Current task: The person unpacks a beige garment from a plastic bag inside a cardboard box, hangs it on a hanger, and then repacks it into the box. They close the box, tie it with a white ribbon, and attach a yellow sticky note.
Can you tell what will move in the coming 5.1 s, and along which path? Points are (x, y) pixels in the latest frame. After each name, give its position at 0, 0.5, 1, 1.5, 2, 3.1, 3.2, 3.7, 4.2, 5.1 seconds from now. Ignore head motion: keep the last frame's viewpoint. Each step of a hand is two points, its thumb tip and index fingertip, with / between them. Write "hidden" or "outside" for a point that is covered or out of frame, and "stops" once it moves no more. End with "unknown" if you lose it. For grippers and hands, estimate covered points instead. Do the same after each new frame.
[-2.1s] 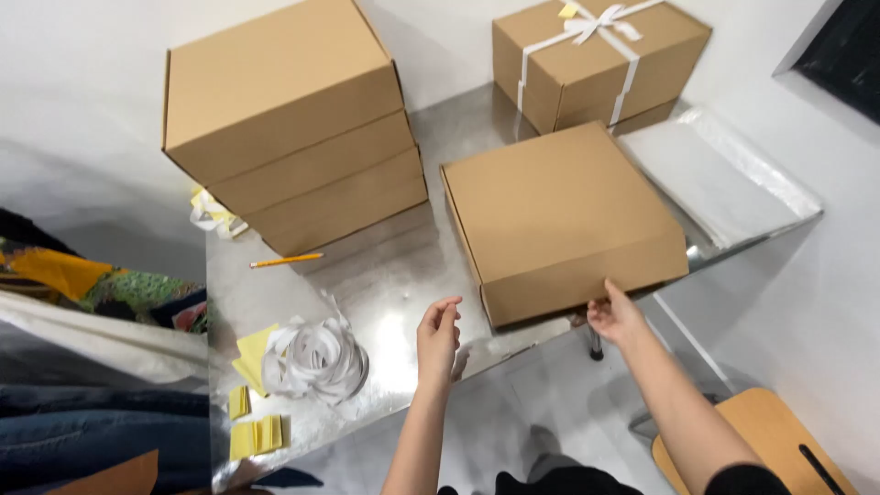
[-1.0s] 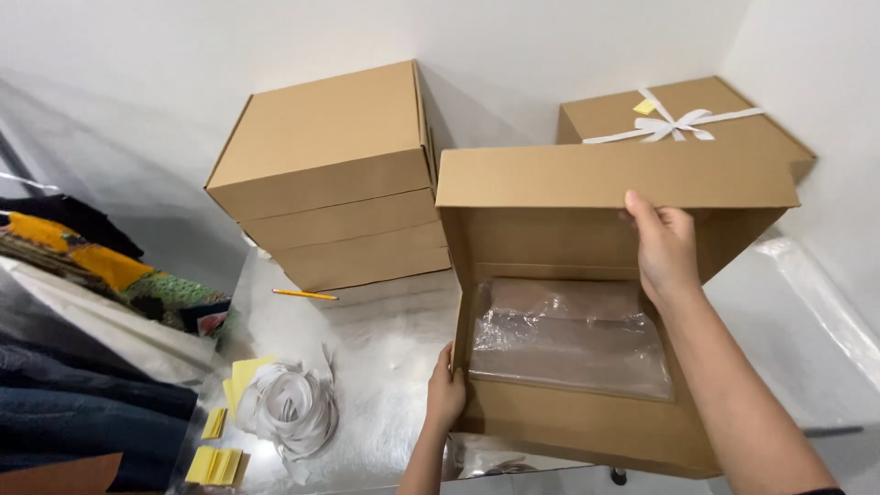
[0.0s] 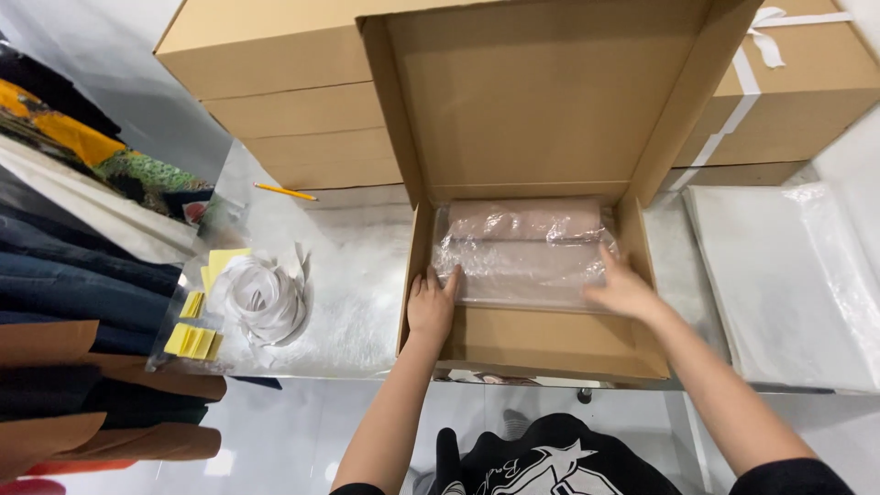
cardboard mailer box: (533, 241) (532, 236) (517, 246) (500, 258) stops
clear plastic bag: (525, 258) (521, 270) (521, 270) (508, 259) (516, 250) (502, 321) (502, 342) (496, 402) (494, 407) (485, 393)
beige top: (525, 221) (525, 221) (525, 221) (502, 231) (506, 230) (487, 246) (487, 258) (489, 294) stops
left hand: (444, 295)/(457, 267) (434, 290)/(438, 290) (420, 319)/(425, 320) (414, 278)/(416, 277) (411, 252)/(413, 249) (384, 281)/(382, 249) (391, 311)/(381, 270) (373, 493)/outside outside outside
right hand: (573, 303)/(600, 248) (639, 152)/(687, 101) (621, 136)/(657, 81) (595, 271)/(615, 255) (613, 297)/(620, 286) (640, 361)/(636, 331) (644, 410)/(637, 382) outside outside outside

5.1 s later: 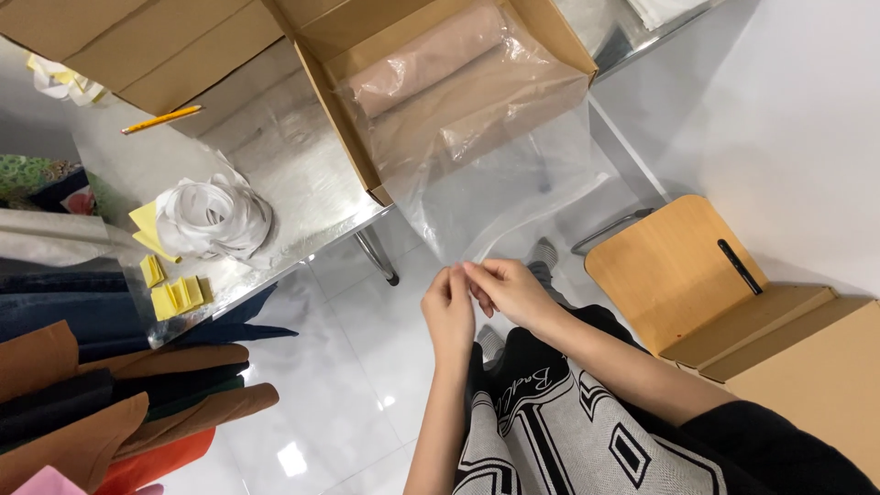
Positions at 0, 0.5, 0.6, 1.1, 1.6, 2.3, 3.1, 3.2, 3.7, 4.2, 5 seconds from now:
clear plastic bag: (474, 138) (471, 136) (470, 146) (488, 159) (497, 137) (509, 153) (529, 124) (521, 129) (505, 152) (522, 143) (525, 92)
beige top: (428, 60) (428, 60) (428, 60) (428, 60) (428, 60) (428, 60) (428, 60) (428, 60) (428, 60) (449, 74) (424, 66)
left hand: (462, 265)/(477, 289) (461, 275)/(476, 291) (450, 278)/(461, 294) (410, 286)/(405, 287) (557, 254)/(564, 220) (488, 258)/(491, 258) (419, 205)/(441, 99) (420, 205)/(439, 96) (432, 209)/(442, 100) (358, 125)/(335, 15) (354, 18)/outside
right hand: (467, 265)/(471, 293) (480, 257)/(480, 280) (513, 236)/(510, 255) (653, 192)/(647, 212) (675, 172)/(671, 199) (699, 164)/(686, 189) (615, 167)/(605, 164) (618, 185)/(609, 183) (476, 134)/(472, 111) (432, 65)/(429, 48) (435, 80)/(435, 74)

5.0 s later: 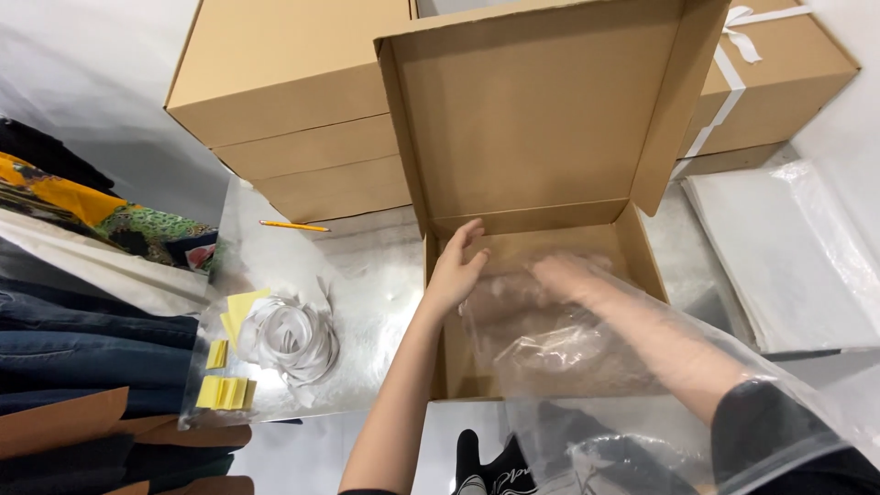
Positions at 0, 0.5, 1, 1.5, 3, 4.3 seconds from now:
clear plastic bag: (619, 364) (627, 303) (612, 305) (545, 274) (481, 258) (481, 258)
beige top: (529, 286) (510, 248) (536, 270) (583, 264) outside outside
left hand: (487, 254)/(480, 222) (494, 227)/(491, 231) (438, 224)/(439, 229) (367, 246)/(367, 246) outside/(559, 490) outside
right hand: (534, 299)/(536, 290) (513, 245)/(509, 232) (519, 265)/(516, 259) (577, 251)/(568, 243) outside outside

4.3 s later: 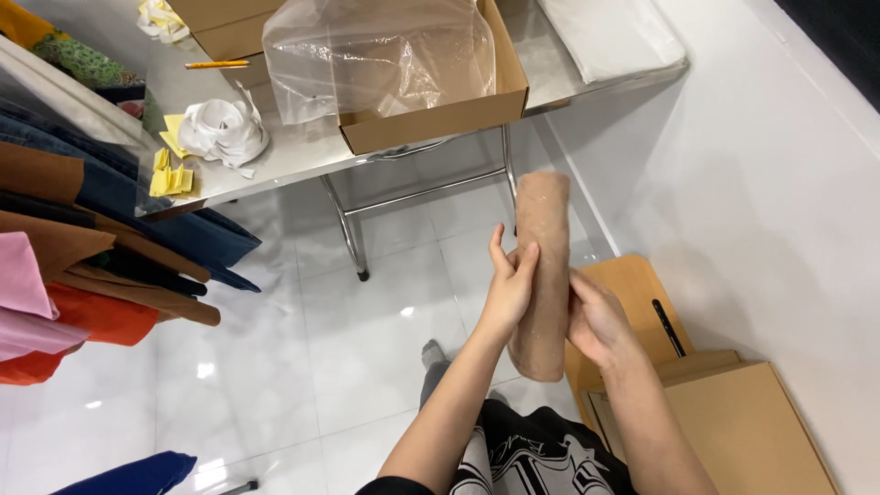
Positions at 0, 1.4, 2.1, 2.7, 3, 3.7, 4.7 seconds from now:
beige top: (543, 275) (535, 278) (442, 289) (158, 330) (68, 379) outside outside
left hand: (532, 243)/(499, 227) (558, 261)/(527, 256) (434, 275)/(407, 269) (108, 337)/(126, 367) outside outside outside
right hand: (565, 264)/(550, 263) (539, 275)/(546, 253) (451, 276)/(452, 252) (173, 284)/(166, 271) (70, 251)/(42, 241) outside outside

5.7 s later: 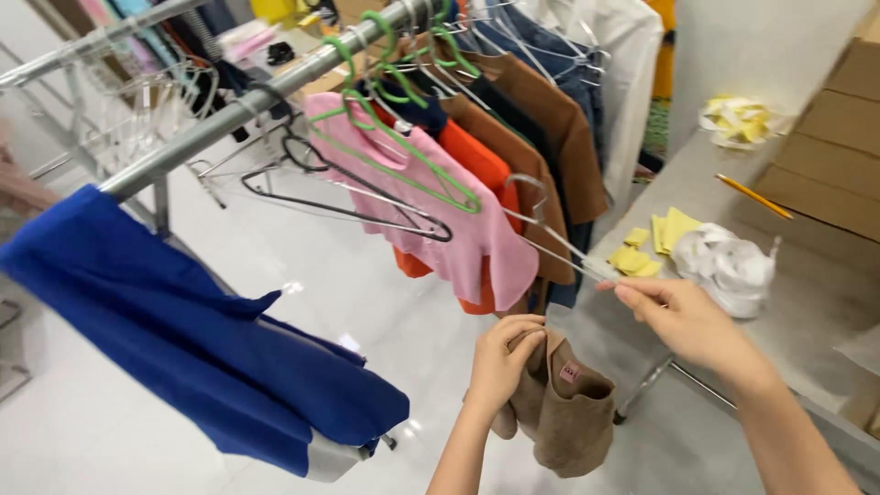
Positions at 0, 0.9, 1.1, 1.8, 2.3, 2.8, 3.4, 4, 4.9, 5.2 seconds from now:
beige top: (564, 401) (398, 350) (405, 346) (361, 356) (371, 364) (523, 396) (644, 434) (600, 418) (505, 388) (525, 379)
silver wire hanger: (557, 247) (376, 161) (373, 150) (381, 169) stops
silver wire hanger: (337, 195) (337, 195) (337, 195) (314, 196) (385, 222) (569, 325) (798, 358) (851, 344) (600, 335) (591, 333)
left hand: (538, 333)/(546, 337) (368, 279)/(372, 272) (365, 270)/(368, 264) (349, 289)/(354, 284) (375, 301)/(379, 293) (563, 346)/(567, 348) (664, 387)/(669, 389) (616, 377)/(622, 377) (450, 342)/(457, 337) (444, 341)/(452, 341)
right hand: (620, 290)/(598, 295) (439, 184)/(429, 180) (410, 157)/(406, 153) (319, 192)/(303, 179) (395, 211)/(395, 201) (599, 352)/(587, 333) (789, 407)/(798, 384) (788, 339)/(771, 356) (642, 314)/(629, 322) (633, 311)/(620, 315)

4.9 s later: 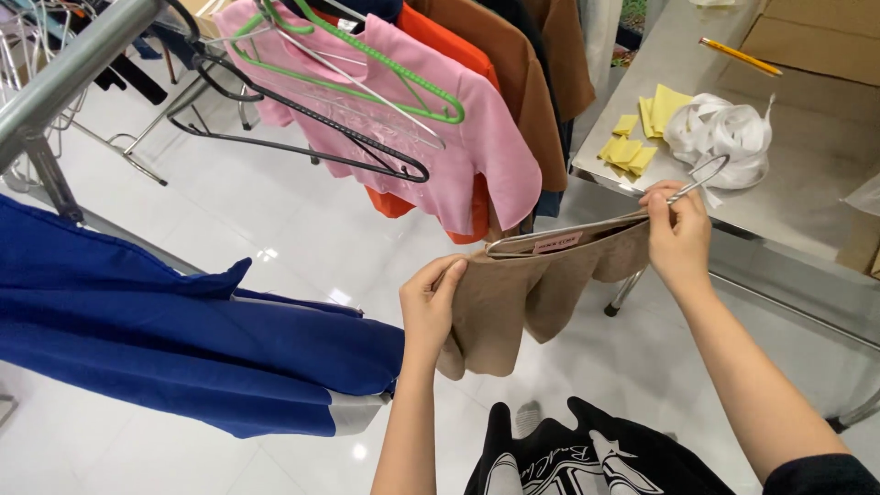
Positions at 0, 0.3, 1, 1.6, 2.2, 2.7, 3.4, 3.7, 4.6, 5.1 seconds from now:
clear plastic bag: (866, 195) (866, 195) (866, 195) (866, 195) (866, 195) (866, 195) (866, 195) (866, 195) outside outside
beige top: (529, 296) (559, 281) (545, 289) (512, 257) (479, 275) (355, 207) (351, 219) (398, 234) stops
silver wire hanger: (612, 224) (604, 223) (536, 225) (488, 205) (368, 215) (209, 87) (232, 112) hidden hidden hidden
left hand: (462, 261)/(469, 255) (456, 262)/(464, 260) (456, 240)/(462, 239) (404, 229)/(409, 229) (297, 221)/(277, 200) (303, 240)/(297, 208) (499, 262)/(483, 247) (684, 280)/(687, 267) outside outside
right hand: (658, 192)/(643, 204) (652, 189)/(636, 197) (550, 219)/(546, 203) (658, 198)/(644, 167) (487, 272)/(461, 260) (292, 196)/(270, 166) (530, 277)/(529, 272) (768, 302)/(766, 299) outside outside

